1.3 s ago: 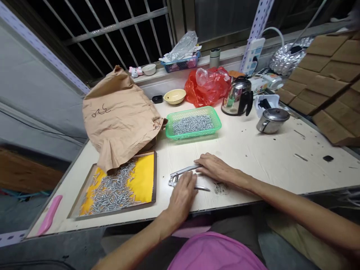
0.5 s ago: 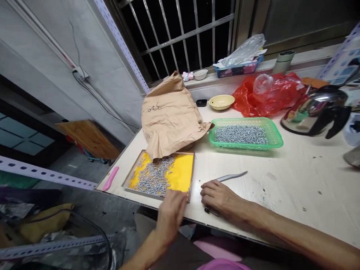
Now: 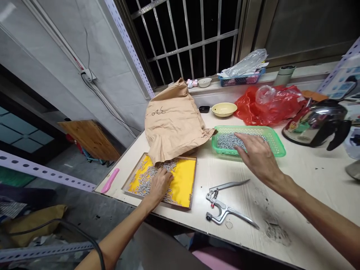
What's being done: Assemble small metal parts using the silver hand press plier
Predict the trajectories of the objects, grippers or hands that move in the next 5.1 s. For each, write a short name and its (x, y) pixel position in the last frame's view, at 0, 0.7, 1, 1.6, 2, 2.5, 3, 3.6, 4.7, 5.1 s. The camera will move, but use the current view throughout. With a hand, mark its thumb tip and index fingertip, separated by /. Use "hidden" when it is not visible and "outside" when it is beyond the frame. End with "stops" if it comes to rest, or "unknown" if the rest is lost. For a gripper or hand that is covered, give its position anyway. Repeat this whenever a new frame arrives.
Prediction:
silver hand press plier: (224, 205) (224, 205) (224, 205) (228, 200) (227, 199) (224, 199) (223, 199) (229, 193) (232, 195) (223, 203)
small metal pin: hidden (177, 180) (170, 186) (213, 207) (214, 207) (215, 209) (215, 209) hidden hidden (212, 210)
left hand: (172, 176)/(173, 179) (181, 183)/(179, 184) (175, 186)/(171, 185) (217, 204)/(211, 210) (220, 206)/(211, 209) (220, 210)/(211, 211) (222, 209)/(211, 212) (245, 207)/(251, 191) (245, 209)/(250, 201) (256, 236)/(264, 227)
right hand: (236, 148)/(233, 137) (179, 177)/(178, 182) (180, 176)/(177, 170) (251, 219)/(245, 213) (254, 217)/(249, 217) (250, 224)/(245, 192) (255, 218)/(241, 182) (250, 211)/(243, 181) (253, 212)/(253, 198) (244, 182)/(245, 181)

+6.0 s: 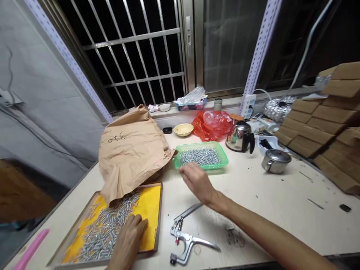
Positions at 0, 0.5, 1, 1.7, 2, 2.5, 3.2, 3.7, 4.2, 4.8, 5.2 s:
silver hand press plier: (187, 235) (189, 233) (193, 232) (196, 229) (197, 231) (197, 231) (197, 232) (197, 232) (200, 226) stops
small metal pin: hidden hidden (182, 247) (185, 246) (186, 247) (186, 250) (185, 251) (184, 254) hidden hidden hidden
left hand: (146, 225)/(149, 228) (141, 223)/(141, 232) (186, 240)/(181, 248) (192, 243)/(181, 256) (193, 246)/(183, 256) (194, 251)/(183, 259) (194, 253)/(183, 261) (190, 251)/(180, 265) (208, 236)/(211, 211) (212, 232)/(212, 228) (213, 228)/(209, 232)
right hand: (183, 176)/(178, 175) (203, 241)/(204, 238) (211, 236)/(214, 243) (214, 235)/(216, 241) (214, 235)/(215, 240) (214, 234)/(215, 241) (217, 247)/(201, 201) (217, 242)/(212, 218) (218, 245)/(211, 216) (216, 235)/(218, 226) (213, 229)/(219, 230)

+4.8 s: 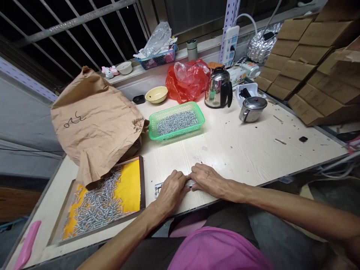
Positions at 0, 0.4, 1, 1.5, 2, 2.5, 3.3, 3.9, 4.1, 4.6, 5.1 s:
silver hand press plier: (174, 187) (173, 189) (173, 189) (168, 200) (166, 199) (159, 212) (166, 198) (171, 188) stops
small metal pin: hidden hidden hidden (162, 213) (154, 188) (146, 161) hidden hidden hidden hidden hidden
left hand: (188, 187)/(188, 184) (189, 184)/(186, 188) (189, 185)/(187, 189) (194, 209)/(199, 197) (169, 247)/(176, 236) (115, 211)/(121, 214) (126, 195)/(127, 198) (165, 198)/(163, 207) (168, 198)/(165, 208) (171, 199)/(165, 209) (173, 199)/(167, 209)
right hand: (192, 188)/(194, 181) (189, 185)/(195, 184) (188, 186)/(194, 184) (190, 167)/(192, 169) (162, 218)/(166, 218) (148, 161)/(147, 165) (187, 197)/(189, 199) (189, 184)/(191, 187) (190, 184)/(191, 188) (190, 184)/(191, 187) (189, 192)/(184, 175)

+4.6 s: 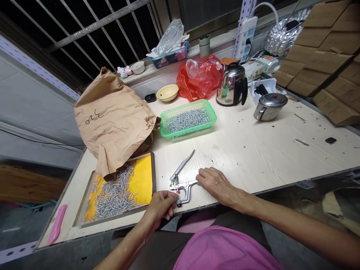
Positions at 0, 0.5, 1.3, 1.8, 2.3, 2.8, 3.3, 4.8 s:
silver hand press plier: (184, 183) (185, 183) (184, 183) (183, 181) (186, 175) (186, 178) (184, 180) (172, 194)
left hand: (182, 193)/(176, 203) (183, 194)/(177, 203) (184, 194)/(177, 205) (185, 192)/(182, 190) (196, 179)/(196, 164) (197, 176)/(195, 177) (198, 183)/(198, 174) (131, 199)/(135, 204)
right hand: (201, 181)/(201, 184) (199, 188)/(194, 172) (201, 184)/(191, 161) (201, 181)/(198, 167) (203, 181)/(197, 166) (199, 174)/(203, 174) (200, 180)/(198, 169) (167, 147)/(163, 149)

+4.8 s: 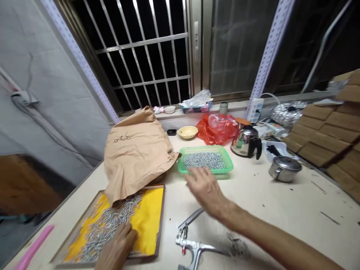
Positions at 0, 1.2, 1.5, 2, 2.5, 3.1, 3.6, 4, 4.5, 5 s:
silver hand press plier: (192, 243) (201, 238) (200, 238) (200, 241) (200, 236) (205, 231) (202, 229) (200, 232) (195, 243) (192, 244)
left hand: (136, 235)/(137, 244) (196, 252)/(185, 266) (198, 256)/(187, 268) (199, 258)/outside (194, 250)/(189, 256) (209, 245)/(213, 218) (214, 235)/(214, 238) (218, 252)/(223, 236) outside/(236, 261) (137, 251)/(143, 242)
right hand: (193, 184)/(188, 184) (217, 247)/(216, 250) (218, 246)/(216, 252) (217, 258)/(205, 210) (216, 246)/(214, 224) (225, 252)/(216, 220) (216, 237)/(222, 238) (222, 232)/(220, 223) (202, 223)/(201, 223) (182, 262)/(182, 263)

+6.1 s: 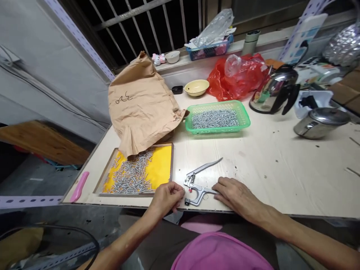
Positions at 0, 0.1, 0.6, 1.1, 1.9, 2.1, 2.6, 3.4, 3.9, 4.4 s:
silver hand press plier: (199, 186) (198, 186) (200, 185) (199, 186) (201, 184) (205, 181) (206, 181) (199, 184) (198, 183) (196, 187)
small metal pin: (184, 192) (187, 193) (190, 195) (191, 197) hidden hidden hidden (189, 195) hidden hidden
left hand: (185, 192)/(182, 195) (189, 192)/(185, 197) (195, 193)/(188, 198) (198, 197)/(188, 201) (204, 193)/(205, 188) (214, 192)/(220, 179) (220, 191)/(221, 183) (226, 205)/(232, 196) (208, 224)/(217, 218) (145, 178)/(146, 177)
right hand: (217, 194)/(217, 194) (217, 193)/(217, 196) (217, 193)/(218, 196) (218, 199)/(210, 164) (219, 192)/(212, 179) (221, 193)/(214, 175) (227, 191)/(227, 187) (224, 167)/(224, 168) (191, 198)/(191, 199) (185, 199)/(187, 202)

